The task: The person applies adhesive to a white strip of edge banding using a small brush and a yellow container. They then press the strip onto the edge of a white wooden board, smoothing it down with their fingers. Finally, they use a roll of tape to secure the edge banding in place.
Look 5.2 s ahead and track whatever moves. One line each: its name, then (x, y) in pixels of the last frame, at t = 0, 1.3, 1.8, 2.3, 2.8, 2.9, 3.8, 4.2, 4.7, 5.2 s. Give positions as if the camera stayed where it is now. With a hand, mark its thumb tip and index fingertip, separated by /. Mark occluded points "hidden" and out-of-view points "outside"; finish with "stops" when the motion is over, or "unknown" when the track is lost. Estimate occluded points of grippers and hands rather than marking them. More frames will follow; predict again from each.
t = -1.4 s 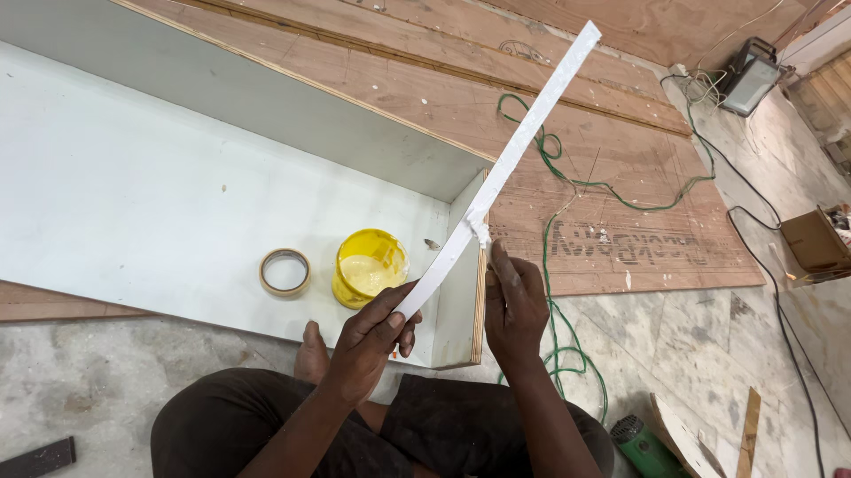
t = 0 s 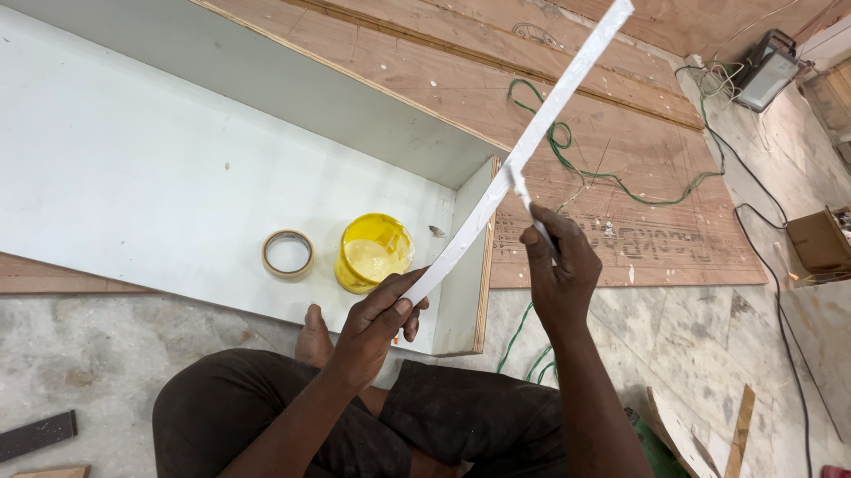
white edge banding strip: (513, 162) (502, 163) (498, 166) (510, 167) (485, 165) (485, 166) (455, 173) (460, 173) (478, 164) (450, 172)
small glue applicator brush: (532, 210) (494, 247) (492, 237) (487, 242) (483, 240) (473, 235) (447, 291) (447, 264) (443, 269) (484, 283)
left hand: (408, 304)/(426, 272) (405, 302)/(422, 270) (405, 302)/(421, 270) (405, 301)/(422, 276) (392, 294)/(401, 279) (394, 294)/(404, 281) (392, 296)/(397, 281) stops
right hand: (526, 231)/(535, 210) (490, 267)/(500, 246) (495, 258)/(499, 237) (483, 269)/(493, 247) (489, 264)/(495, 245) (475, 258)/(481, 236) (451, 311)/(457, 291) (457, 281)/(451, 262) (445, 290)/(450, 270) (487, 311)/(477, 295)

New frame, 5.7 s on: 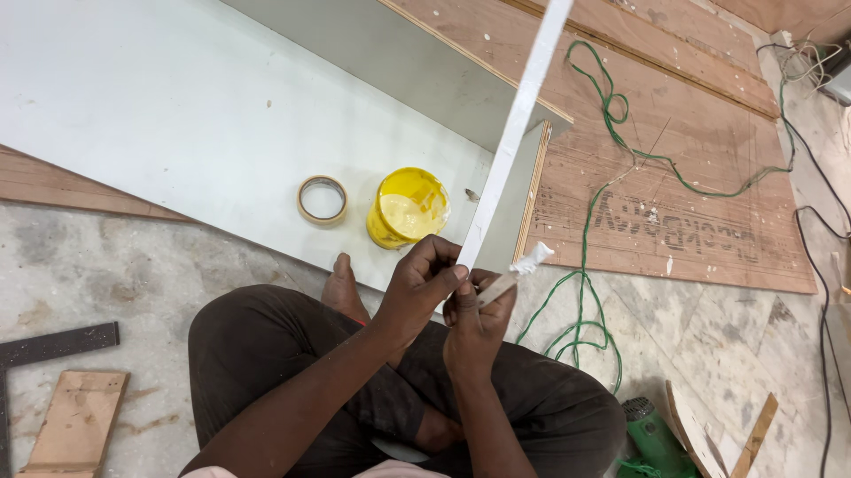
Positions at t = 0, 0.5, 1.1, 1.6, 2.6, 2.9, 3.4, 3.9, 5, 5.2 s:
white edge banding strip: (515, 127) (485, 122) (428, 141) (425, 154) (429, 158) (427, 157) (434, 163) (433, 166) (395, 149) (398, 146)
small glue applicator brush: (509, 279) (508, 301) (482, 289) (452, 285) (445, 288) (448, 291) (456, 273) (461, 280) (457, 287) (433, 290)
left hand: (460, 269)/(459, 263) (438, 170)/(470, 176) (408, 165)/(440, 169) (410, 174)/(439, 177) (414, 178)/(443, 187) (411, 175)/(439, 185) (419, 183)/(445, 189) (416, 181)/(445, 190) (382, 162)/(409, 168) (382, 164)/(412, 166)
right hand: (465, 281)/(478, 279) (459, 304)/(482, 303) (487, 310)/(483, 299) (453, 296)/(456, 283) (464, 296)/(452, 283) (464, 300)/(453, 287) (473, 287)/(463, 271) (478, 290)/(469, 277) (474, 298)/(470, 286) (450, 301)/(441, 288)

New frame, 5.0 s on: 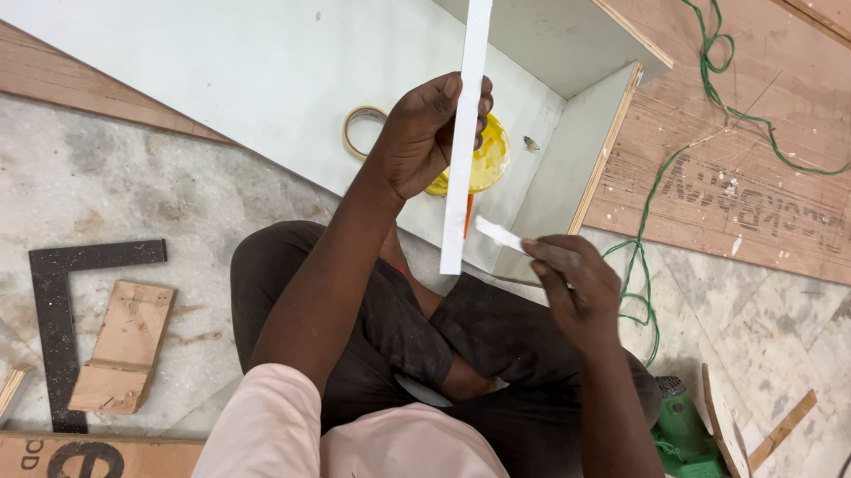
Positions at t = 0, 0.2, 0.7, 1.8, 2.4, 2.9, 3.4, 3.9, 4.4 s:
white edge banding strip: (473, 64) (478, 61) (460, 58) (453, 58) (468, 66) (462, 60) (439, 53) (439, 52) (445, 54)
small glue applicator brush: (516, 243) (489, 243) (479, 279) (498, 286) (477, 261) (510, 277) (495, 258) (512, 278) (509, 260)
left hand: (455, 80)/(485, 93) (455, 83)/(490, 91) (443, 73)/(474, 81) (437, 69)/(469, 79) (453, 82)/(483, 88) (444, 76)/(476, 83) (425, 69)/(457, 65) (427, 68)/(455, 63) (435, 73)/(460, 64)
right hand: (533, 258)/(532, 245) (505, 258)/(500, 243) (504, 290)/(491, 277) (521, 295)/(509, 284) (498, 275)/(486, 255) (527, 284)/(522, 270) (497, 279)/(502, 263) (512, 293)/(522, 281) (511, 279)/(519, 267)

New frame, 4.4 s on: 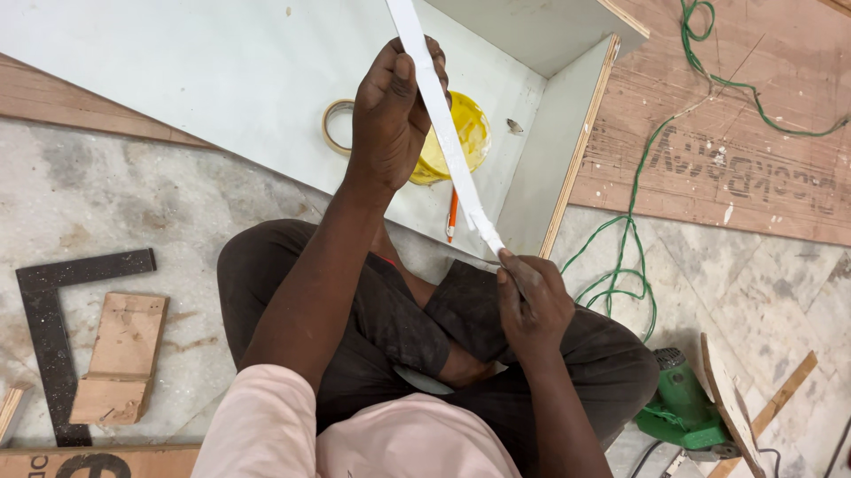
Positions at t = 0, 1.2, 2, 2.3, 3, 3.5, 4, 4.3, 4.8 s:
small glue applicator brush: (497, 247) (494, 261) (492, 256) (490, 251) (488, 256) (504, 252) (510, 253) (499, 261) (494, 266)
right hand: (500, 265)/(508, 253) (513, 284)/(501, 271) (498, 275)/(505, 262) (496, 270)/(501, 257) (498, 275)/(495, 261) (511, 272)/(516, 262) (520, 273)/(524, 262) (509, 278)/(510, 266) (507, 284)/(508, 273)

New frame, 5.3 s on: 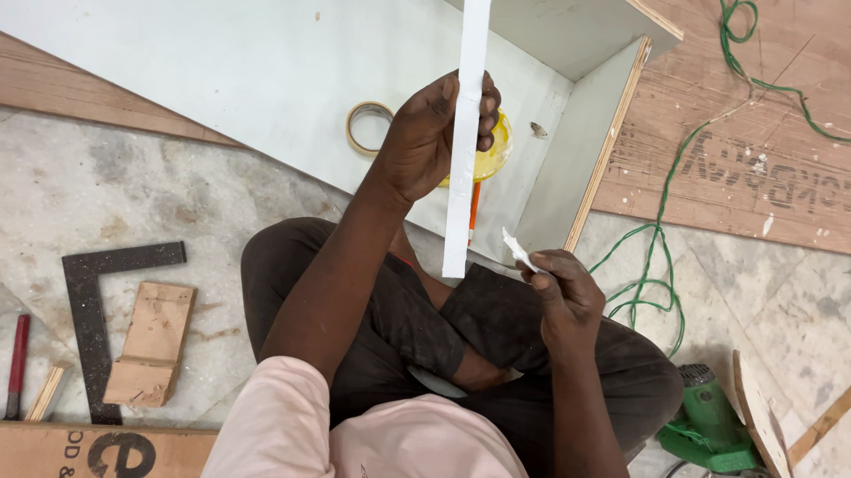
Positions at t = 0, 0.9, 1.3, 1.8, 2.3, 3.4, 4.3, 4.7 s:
white edge banding strip: (472, 64) (467, 63) (486, 69) (486, 69) (496, 72) (497, 81) (508, 79) (514, 87)
small glue applicator brush: (524, 259) (498, 282) (512, 229) (474, 261) (494, 217) (528, 256) (532, 206) (528, 214)
left hand: (451, 82)/(489, 89) (442, 82)/(482, 90) (461, 89)/(496, 105) (462, 91)/(496, 104) (470, 98)/(503, 113) (468, 111)/(501, 121) (490, 138)/(514, 132) (489, 139)/(512, 136)
right hand: (535, 277)/(534, 259) (520, 299)/(510, 291) (527, 246)/(526, 231) (515, 275)/(486, 259) (519, 231)/(504, 217) (541, 267)/(539, 249) (544, 227)/(552, 214) (541, 233)/(545, 215)

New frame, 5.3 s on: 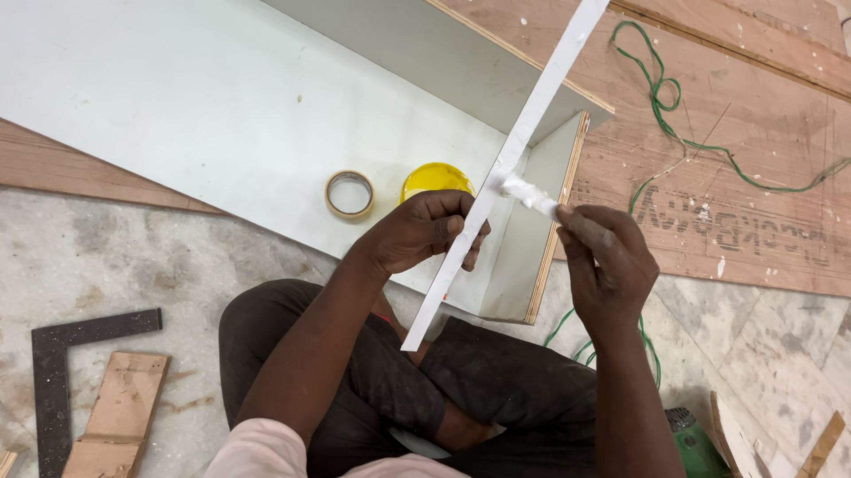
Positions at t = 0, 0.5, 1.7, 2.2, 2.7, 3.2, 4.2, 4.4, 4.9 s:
white edge banding strip: (503, 167) (524, 167) (401, 130) (393, 138) (543, 194) (563, 220) (545, 216) stops
small glue applicator brush: (547, 206) (622, 145) (496, 218) (442, 210) (448, 213) stops
left hand: (458, 221)/(480, 225) (460, 224)/(478, 231) (395, 151)/(408, 149) (393, 149)/(394, 143) (524, 240)/(505, 233) (560, 244)/(544, 235) (547, 239)/(532, 232) stops
right hand: (557, 223)/(566, 212) (623, 168)/(634, 163) (515, 244)/(509, 236) (442, 213)/(448, 208) (614, 239)/(613, 227) (590, 197)/(594, 182) (557, 190)/(562, 174) stops

